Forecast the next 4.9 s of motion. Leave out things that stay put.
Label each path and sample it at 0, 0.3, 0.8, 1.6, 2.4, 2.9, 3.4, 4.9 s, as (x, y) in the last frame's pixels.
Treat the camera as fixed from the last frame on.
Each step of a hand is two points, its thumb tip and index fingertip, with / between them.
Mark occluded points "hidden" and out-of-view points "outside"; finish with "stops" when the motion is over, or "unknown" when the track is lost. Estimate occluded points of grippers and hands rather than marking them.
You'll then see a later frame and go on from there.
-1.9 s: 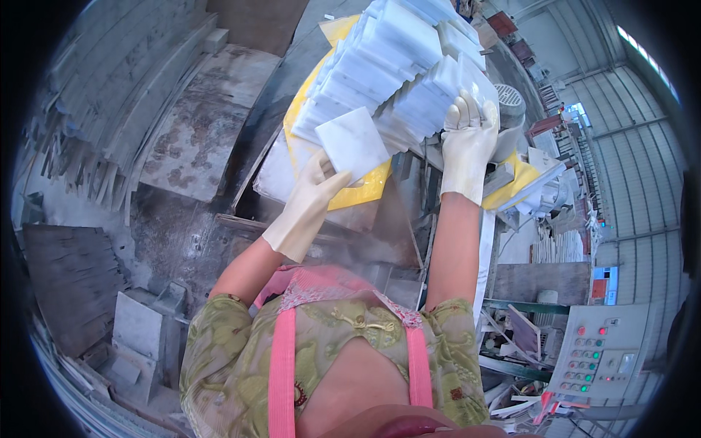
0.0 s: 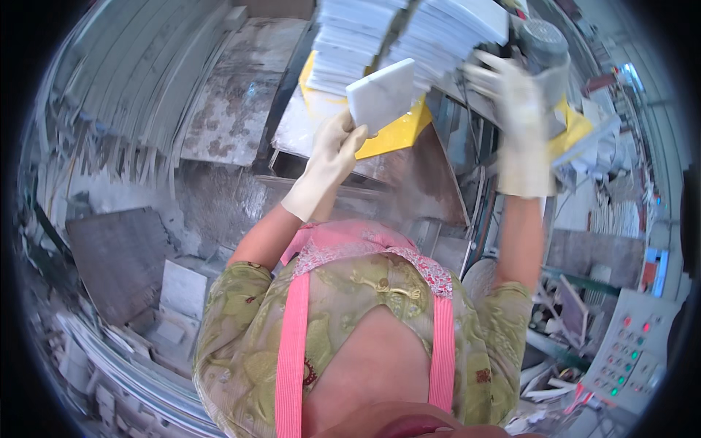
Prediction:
white square marble tile: (382, 96) (411, 137) (400, 138) (355, 126) (355, 129) hidden hidden hidden
small bunch of white marble tiles: hidden hidden (507, 298) (513, 273) (433, 160) (358, 114) (353, 115) (358, 118)
small bunch of white marble tiles: hidden hidden hidden (529, 267) (529, 267) (529, 267) (529, 267) (545, 243)
left hand: (363, 127)/(368, 113) (400, 155)/(401, 148) (386, 135)/(388, 125) (347, 127)/(348, 126) (360, 113)/(346, 119) (362, 104)/(348, 120) (364, 115)/(343, 120) (381, 118)/(359, 107)
right hand: (500, 53)/(490, 50) (435, 103)/(445, 93) (488, 303)/(522, 304) (493, 295)/(523, 283) (439, 164)/(438, 157) (378, 113)/(368, 121) (492, 222)/(496, 212) (532, 234)/(534, 232)

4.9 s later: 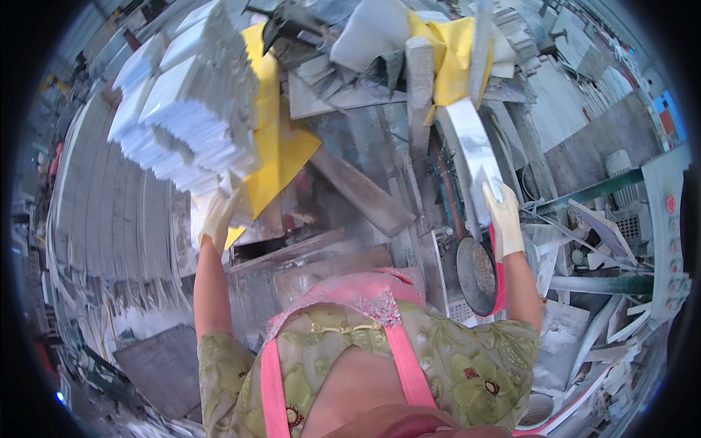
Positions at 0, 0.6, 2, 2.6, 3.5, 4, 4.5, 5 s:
small bunch of white marble tiles: (233, 197) (242, 210) (227, 209) (229, 190) (230, 192) hidden hidden hidden
small bunch of white marble tiles: (490, 188) (246, 183) (234, 202) (239, 194) (234, 191) (221, 193) hidden hidden
left hand: (239, 189)/(234, 186) (239, 182)/(241, 198) (219, 221)/(228, 209) (233, 191)/(229, 200) (245, 197)/(227, 201) (248, 195)/(230, 188) (251, 200)/(227, 198) (252, 203)/(228, 194)
right hand: (480, 186)/(487, 181) (242, 186)/(246, 178) (235, 220)/(241, 179) (232, 204)/(243, 178) (261, 194)/(247, 181) (222, 188)/(222, 182) (223, 192)/(223, 197) (224, 192)/(226, 195)

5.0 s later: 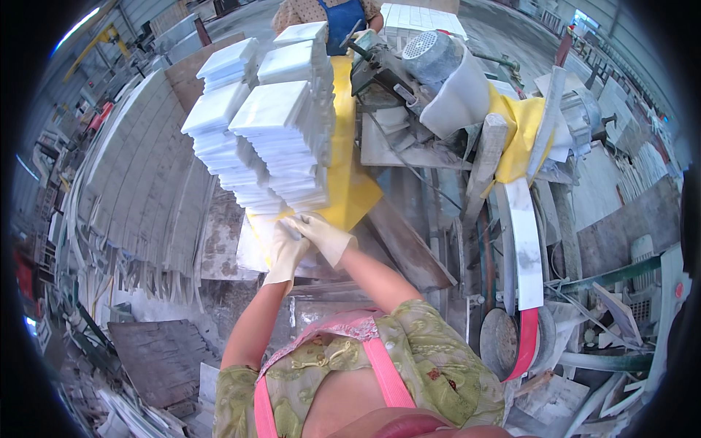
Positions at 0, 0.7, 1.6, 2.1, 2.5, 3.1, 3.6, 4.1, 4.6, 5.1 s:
small bunch of white marble tiles: (530, 291) (530, 291) (530, 291) (530, 291) (533, 306) (533, 284) (538, 271) (314, 225) (285, 229) (280, 229)
left hand: (311, 238)/(286, 221) (300, 240)/(279, 226) (302, 238)/(280, 230) (305, 239)/(282, 231) (305, 238)/(283, 229) (297, 235)/(276, 229) (289, 237)/(272, 228) (294, 233)/(274, 230) (297, 232)/(276, 226) (297, 233)/(272, 223)
right hand: (289, 221)/(287, 222) (532, 310)/(547, 310) (524, 317)/(544, 301) (529, 324)/(543, 301) (511, 318)/(534, 294) (516, 299)/(531, 272) (527, 273)/(534, 265) (308, 230)/(310, 227) (298, 245)/(299, 226) (306, 229)/(298, 225)

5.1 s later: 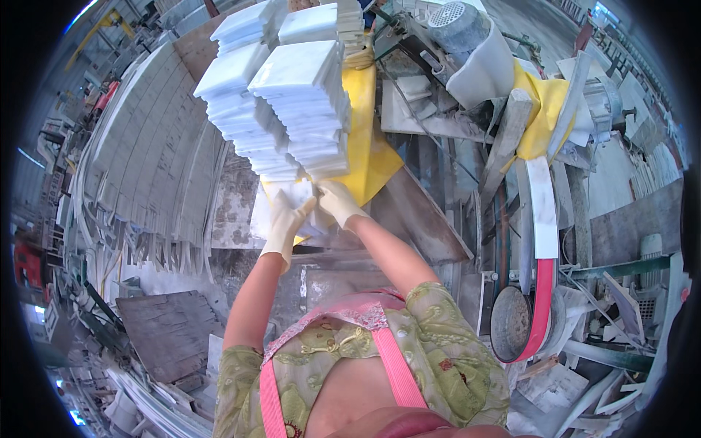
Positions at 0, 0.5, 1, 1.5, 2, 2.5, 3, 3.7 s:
small bunch of white marble tiles: (547, 243) (547, 243) (547, 243) (552, 254) (558, 240) (549, 218) (474, 208) (320, 195)
left hand: (314, 200)/(288, 190) (310, 200)/(285, 189) (308, 197)/(281, 190) (303, 199)/(267, 183) (300, 198)/(265, 181) (303, 198)/(266, 181) (311, 198)/(277, 180) (314, 196)/(286, 186)
right hand: (323, 196)/(315, 191) (346, 191)/(342, 175) (532, 272)/(548, 267) (531, 274)/(550, 252) (538, 248)/(550, 230) (532, 236)/(542, 205) (474, 199)/(464, 200) (308, 203)/(319, 189)

